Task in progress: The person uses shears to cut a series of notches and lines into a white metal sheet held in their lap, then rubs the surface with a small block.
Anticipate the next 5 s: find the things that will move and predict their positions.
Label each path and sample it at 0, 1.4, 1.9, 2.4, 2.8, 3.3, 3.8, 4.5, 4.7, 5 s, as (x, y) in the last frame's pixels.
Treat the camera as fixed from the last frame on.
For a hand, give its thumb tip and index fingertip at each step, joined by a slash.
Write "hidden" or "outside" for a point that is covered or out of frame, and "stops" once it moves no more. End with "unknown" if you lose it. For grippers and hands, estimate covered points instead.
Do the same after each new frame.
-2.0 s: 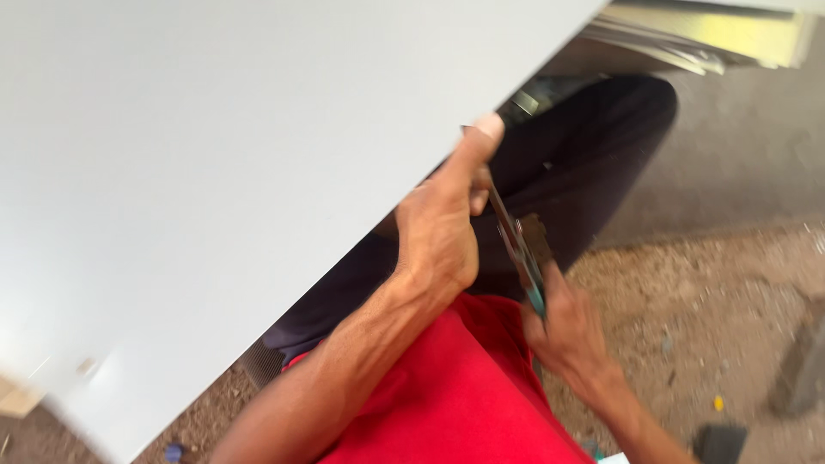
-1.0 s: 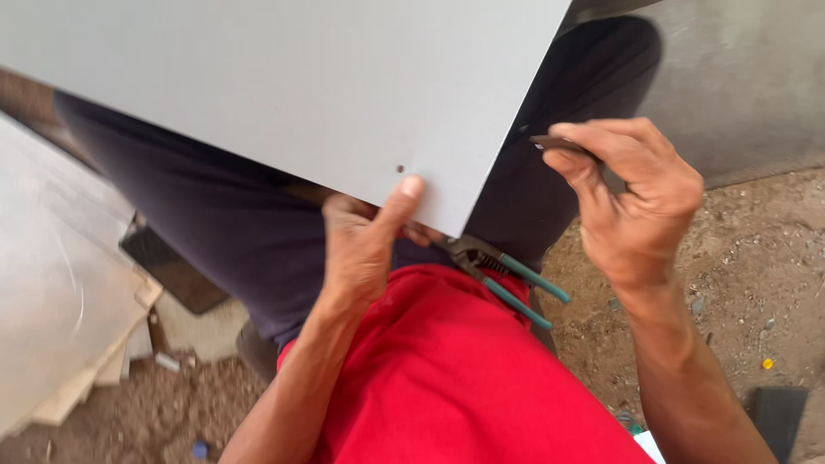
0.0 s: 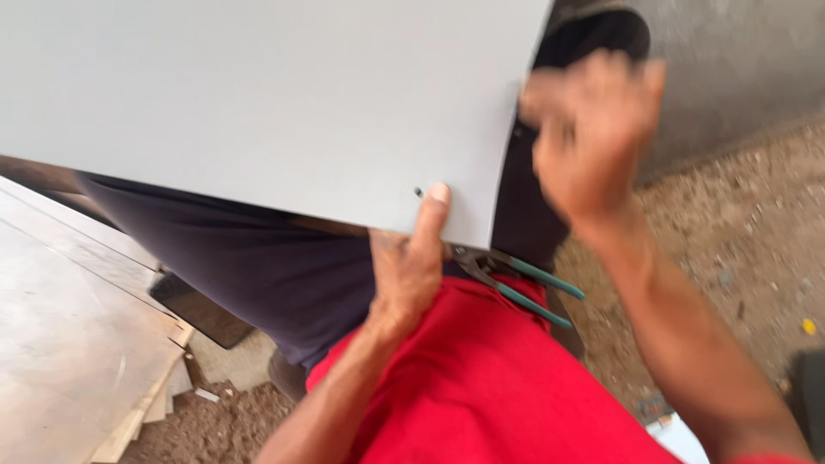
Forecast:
large white metal sheet: (284, 103) (281, 107) (292, 102) (312, 91) (423, 81) (483, 87) (483, 98) (280, 157) (196, 190) (161, 207)
teal-handled metal shears: (500, 273) (500, 273) (500, 273) (500, 273) (496, 278) (587, 273) (585, 253) (518, 296) (437, 282) (407, 280)
small flat brown block: (541, 103) (572, 83) hidden hidden hidden hidden hidden (520, 190) stops
left hand: (439, 187)/(441, 198) (445, 201)/(445, 239) (438, 184)/(444, 220) (451, 192)/(438, 194) (509, 193)/(503, 190) (576, 176)/(574, 172) (568, 185)/(562, 177) (235, 217)/(236, 221) (275, 274)/(270, 257) (285, 275)/(291, 273)
right hand: (548, 114)/(529, 121) (556, 77)/(557, 65) (561, 107)/(531, 112) (539, 203)/(533, 191) (551, 321)/(552, 308) (584, 353)/(550, 307) (580, 316)/(567, 309) (549, 338)/(523, 314) (509, 343)/(467, 297) (484, 341)/(449, 296)

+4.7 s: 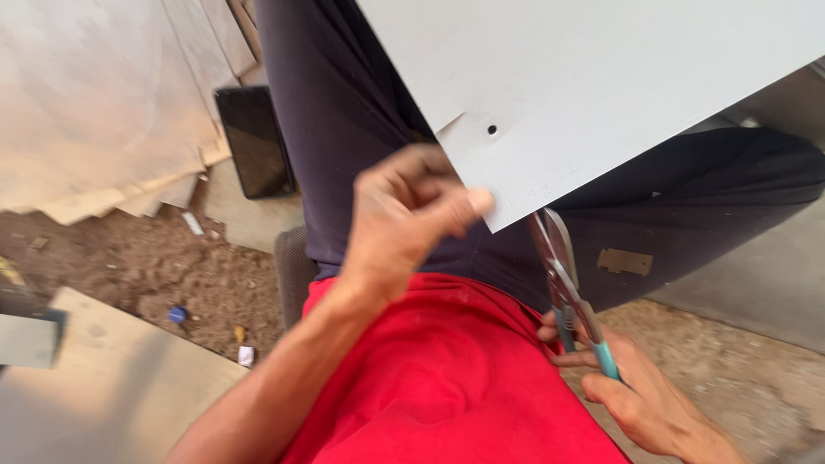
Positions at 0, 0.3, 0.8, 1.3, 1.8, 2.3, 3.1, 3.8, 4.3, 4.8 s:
large white metal sheet: (561, 77) (512, 69) (514, 52) (519, 11) outside outside (390, 3) (414, 0) (705, 52) (758, 110)
teal-handled metal shears: (569, 294) (546, 276) (558, 265) (561, 263) (572, 247) (606, 304) (524, 177) (535, 154) (681, 304) (692, 299)
small metal offcut strip: hidden hidden hidden (501, 196) (509, 204) (498, 165) hidden hidden hidden hidden
left hand: (479, 196)/(472, 176) (476, 202)/(472, 203) (493, 211)/(487, 216) (512, 222)/(509, 229) (513, 238)/(504, 235) (521, 235)/(490, 155) (354, 134)/(362, 90) (322, 79)/(337, 90) (738, 231)/(726, 226) (747, 240)/(729, 229)
right hand: (592, 386)/(551, 319) (574, 371)/(540, 309) (579, 339)/(570, 323) (599, 340)/(603, 340) (602, 312)/(596, 311) (602, 356)/(595, 350) (599, 251)/(565, 217) (630, 203)/(631, 206) (613, 368)/(604, 305) (635, 360)/(638, 294)

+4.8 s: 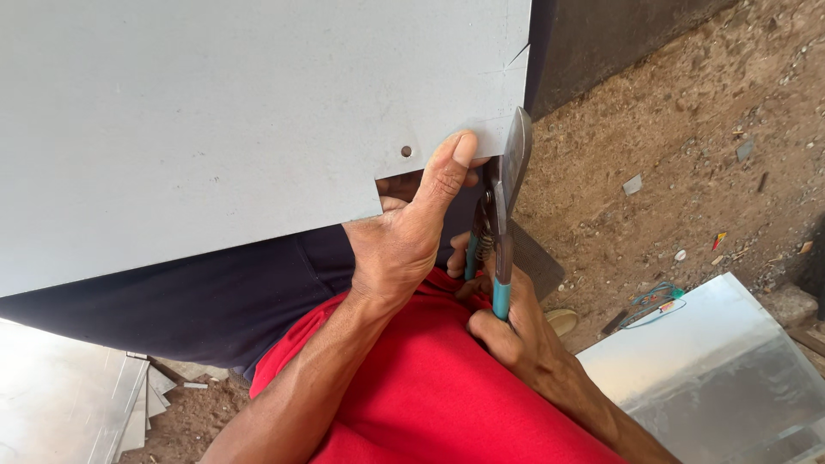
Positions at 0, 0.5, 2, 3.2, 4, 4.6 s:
large white metal sheet: (251, 122) (263, 127) outside outside outside outside
teal-handled metal shears: (499, 219) (500, 212) (315, 249) (311, 275) (312, 237) (302, 308)
left hand: (464, 159)/(459, 142) (472, 172)/(472, 169) (77, 366)/(110, 319) (125, 332)/(137, 307) (106, 348)/(113, 334) (121, 348)/(129, 336)
right hand: (479, 326)/(457, 246) (472, 287)/(461, 260) (425, 293)/(373, 250) (397, 344)/(369, 303) (406, 260)/(385, 228) (378, 379)/(347, 327)

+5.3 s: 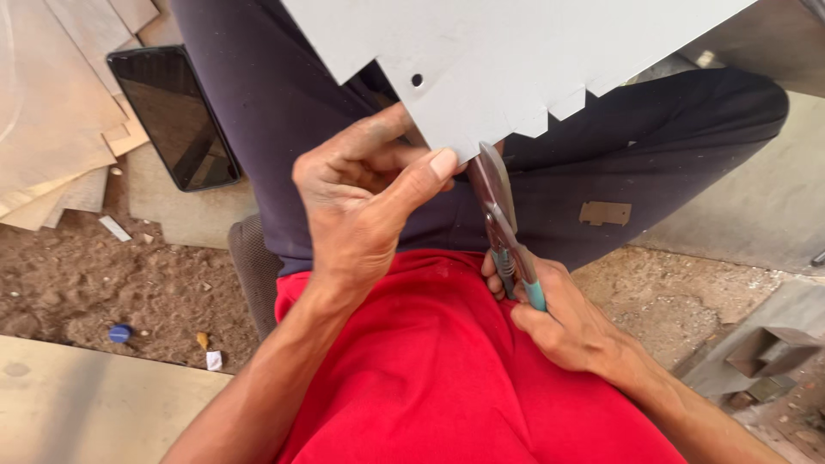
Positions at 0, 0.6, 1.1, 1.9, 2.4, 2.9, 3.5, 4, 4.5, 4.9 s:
large white metal sheet: (496, 54) outside outside outside (681, 138) (774, 3) (624, 12) (616, 15) (594, 28) (617, 30)
teal-handled metal shears: (504, 235) (522, 251) (679, 326) stops
small flat brown block: (605, 213) (605, 213) (605, 213) (605, 213) (613, 246) (620, 275) (751, 244) (597, 233) (716, 256) (597, 227)
left hand: (442, 158)/(427, 101) outside (657, 328)/(682, 304) outside (540, 260)/(517, 293) (580, 252)/(559, 237) (577, 179)/(685, 145) (584, 164)/(691, 157) (600, 157)/(697, 152) (620, 165)/(737, 147)
right hand: (519, 316)/(492, 275) (534, 284)/(533, 270) (493, 276)/(505, 242) (600, 331)/(595, 334) (627, 359)/(617, 346) (594, 274)/(605, 252) (701, 236)/(722, 228) (602, 225)/(597, 230) (691, 258)/(665, 254) (597, 220)/(609, 212)

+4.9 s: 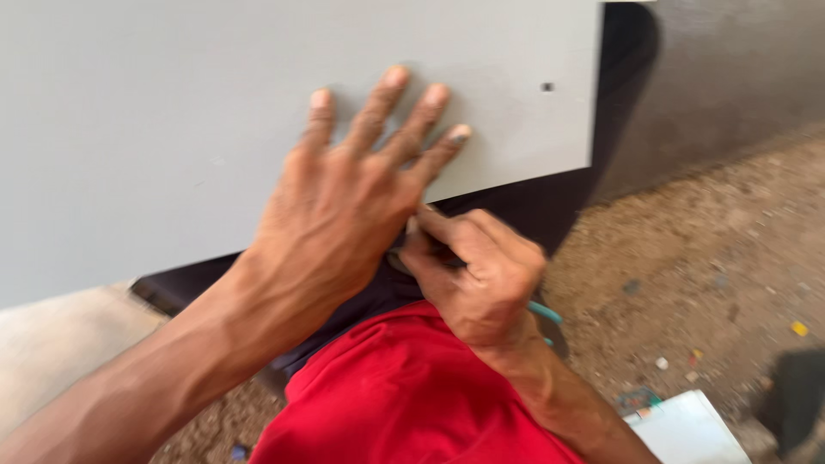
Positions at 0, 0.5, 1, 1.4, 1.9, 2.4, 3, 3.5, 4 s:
large white metal sheet: (271, 122) (273, 125) (276, 127) (254, 147) (269, 150) (328, 148) (217, 263) (198, 289) (279, 159)
teal-handled metal shears: (538, 313) (538, 313) (538, 313) (538, 313) (538, 313) (468, 281) (451, 307) (391, 320) (526, 231)
small flat brown block: (434, 240) (616, 195) (531, 195) (433, 219) (547, 230) (566, 209) stops
left hand: (402, 184)/(492, 99) (379, 194)/(463, 141) (409, 223)/(470, 132) (391, 189)/(475, 103) (398, 181)/(485, 124) (472, 152)/(467, 138) (293, 360)/(270, 321) (290, 367)/(292, 343) (370, 251)/(367, 229)
right hand: (442, 228)/(450, 214) (602, 185)/(611, 176) (535, 206)/(548, 195) (424, 217)/(439, 206) (550, 221)/(560, 208) (517, 314)/(517, 284) (541, 342)/(488, 290) (480, 331)/(470, 317) (581, 308)/(542, 277)

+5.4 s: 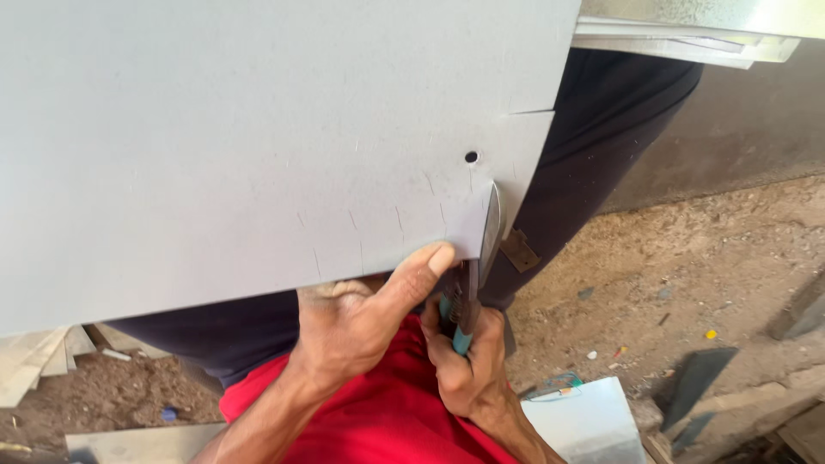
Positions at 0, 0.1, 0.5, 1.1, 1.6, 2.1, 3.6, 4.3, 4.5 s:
large white metal sheet: (264, 144) (265, 147) (247, 135) (214, 177) (214, 177) (351, 102) (209, 217) (209, 266) (209, 277)
teal-handled metal shears: (470, 281) (474, 286) (480, 276) (542, 316) (536, 310) (564, 290) (503, 354) (341, 406) (335, 418)
small metal offcut strip: hidden hidden (526, 168) (615, 200) hidden hidden hidden hidden hidden
left hand: (438, 265)/(440, 252) (436, 269)/(439, 263) (436, 276)/(436, 268) (509, 246)/(498, 205) (517, 248)/(498, 215) (570, 221)/(564, 198) (204, 363)/(213, 358) (259, 400)/(214, 339) (257, 413)/(215, 345)
right hand: (437, 341)/(434, 332) (440, 345)/(436, 334) (447, 332)/(444, 313) (522, 350)/(517, 337) (522, 344)/(521, 333) (535, 372)/(506, 314) (559, 369)/(523, 330) (477, 380)/(451, 349) (458, 378)/(461, 367)

